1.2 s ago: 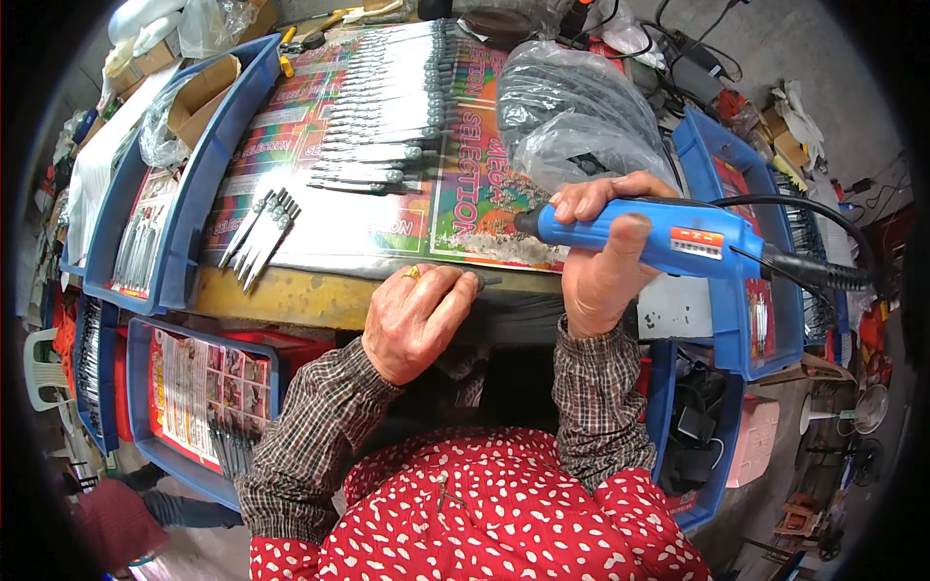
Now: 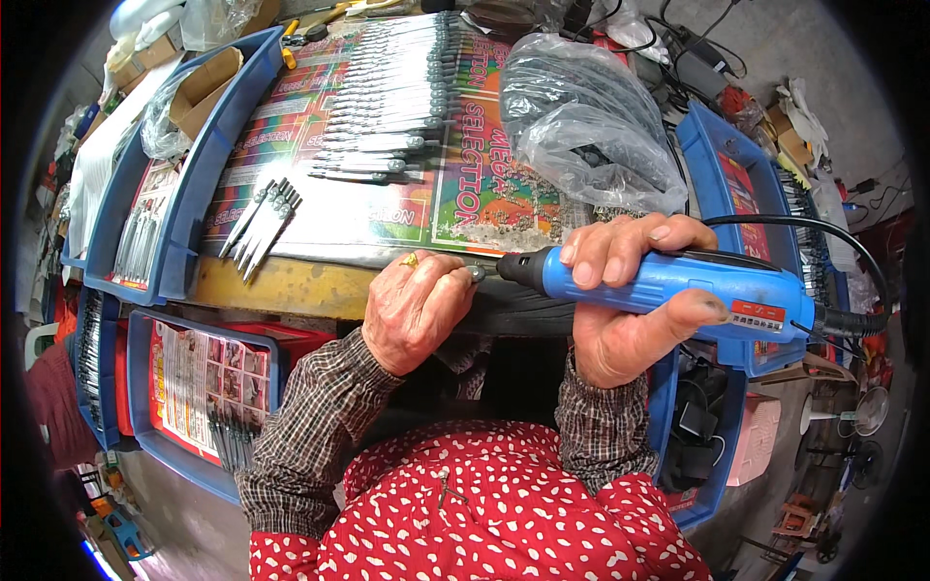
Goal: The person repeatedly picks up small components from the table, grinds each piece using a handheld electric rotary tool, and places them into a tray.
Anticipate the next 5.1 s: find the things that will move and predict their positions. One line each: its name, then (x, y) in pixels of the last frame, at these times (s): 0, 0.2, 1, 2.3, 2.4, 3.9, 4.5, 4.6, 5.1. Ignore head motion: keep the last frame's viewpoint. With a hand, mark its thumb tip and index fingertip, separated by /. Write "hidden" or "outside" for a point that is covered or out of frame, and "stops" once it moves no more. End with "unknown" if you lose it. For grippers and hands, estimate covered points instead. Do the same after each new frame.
blue electric rotary tool: (668, 288) (669, 287) (669, 285) (652, 367) (650, 369) (613, 382) (603, 381) (594, 386) (604, 371)
small metal component with dark gray head: (474, 273) (471, 272) (477, 269) (448, 331) (447, 332) (474, 325) stops
left hand: (459, 281)/(464, 273) (457, 279)/(463, 270) (457, 281)/(476, 257) (446, 341)/(451, 326) (448, 341)/(454, 327) (477, 334)/(480, 340) stops

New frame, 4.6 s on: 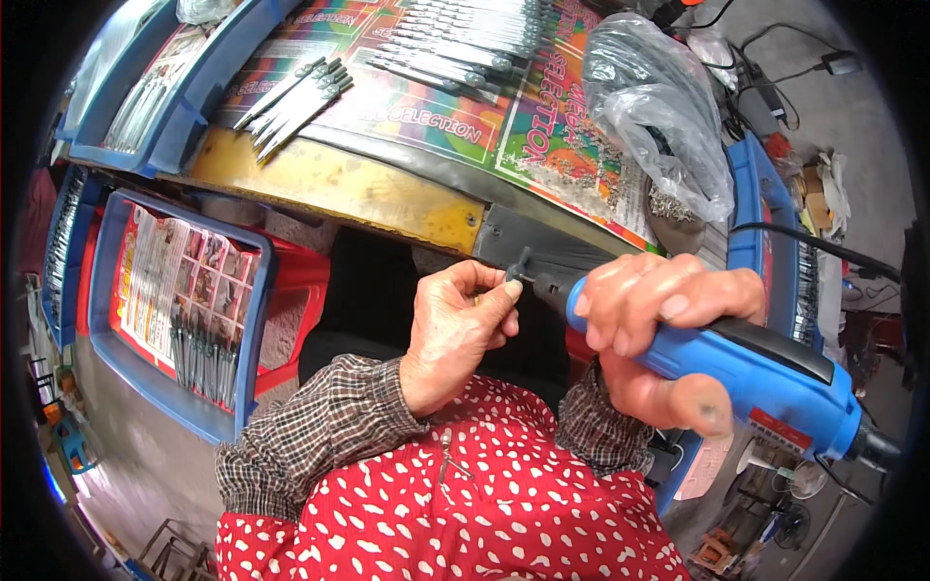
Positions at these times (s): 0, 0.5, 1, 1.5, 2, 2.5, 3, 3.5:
blue electric rotary tool: (705, 357) (714, 344) (706, 359) (703, 343) (713, 326) (729, 373) (722, 338) (723, 336)
small metal component with dark gray head: (516, 273) (517, 272) (518, 271) (518, 274) (519, 273) (509, 280) (312, 112) hidden
left hand: (517, 283)/(516, 292) (519, 279)/(516, 286) (520, 281)/(517, 292) (519, 283)/(515, 293) (520, 281)/(516, 292) (509, 294)/(511, 289) (321, 125)/(295, 86) (335, 111)/(291, 86)
right hand: (716, 466)/(693, 302) (724, 448)/(685, 277) (714, 472)/(686, 290) (718, 464)/(684, 285) (731, 428)/(670, 252) (710, 425)/(715, 298) (700, 362)/(694, 269) (704, 354)/(698, 269)

